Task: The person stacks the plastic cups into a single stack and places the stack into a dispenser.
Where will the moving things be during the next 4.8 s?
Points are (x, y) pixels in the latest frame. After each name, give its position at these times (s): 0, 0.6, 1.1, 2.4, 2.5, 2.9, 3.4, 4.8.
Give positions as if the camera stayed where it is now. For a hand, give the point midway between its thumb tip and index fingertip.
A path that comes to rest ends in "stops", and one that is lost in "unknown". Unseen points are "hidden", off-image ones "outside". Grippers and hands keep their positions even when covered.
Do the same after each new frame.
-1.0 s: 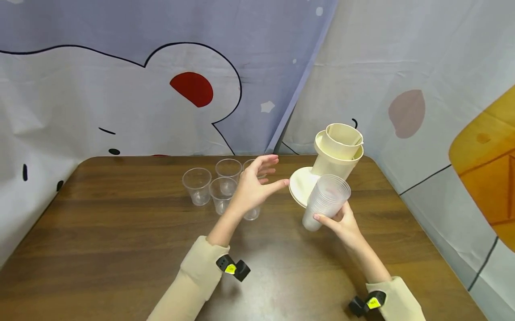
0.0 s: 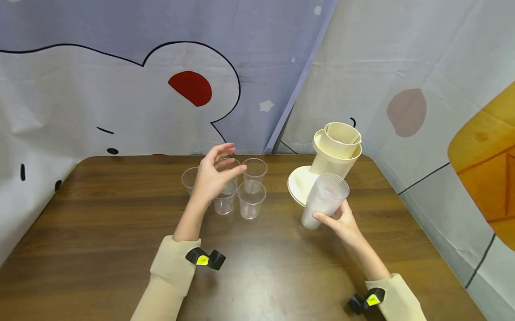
left hand: (240, 156) (217, 152) (198, 153) (192, 168) (193, 169) (195, 176) stops

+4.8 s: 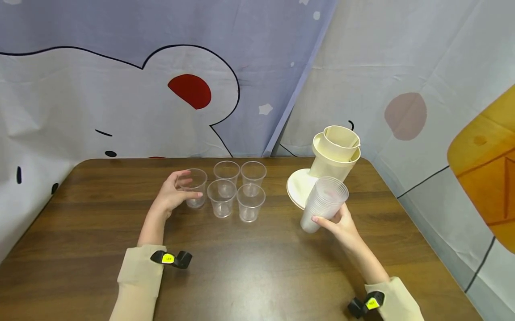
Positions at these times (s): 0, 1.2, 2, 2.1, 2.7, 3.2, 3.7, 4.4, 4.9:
clear plastic cup: (194, 187) (188, 179) (193, 173) (193, 173) (196, 167) (205, 167) (213, 166) (226, 167) (237, 167)
left hand: (196, 181) (190, 172) (192, 164) (193, 164) (196, 160) (204, 160) (213, 159) (227, 159) (238, 161)

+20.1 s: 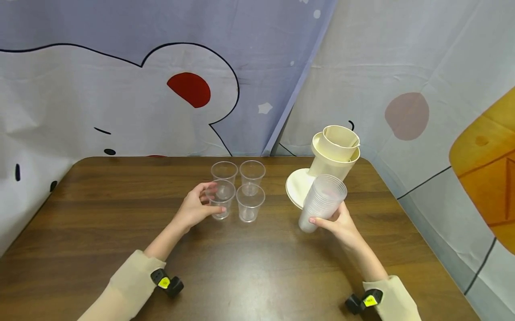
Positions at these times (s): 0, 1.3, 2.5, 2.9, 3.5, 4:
clear plastic cup: (220, 200) (220, 210) (218, 203) (222, 192) (234, 189) (234, 187)
left hand: (221, 196) (220, 201) (220, 197) (224, 186) (233, 183) (233, 181)

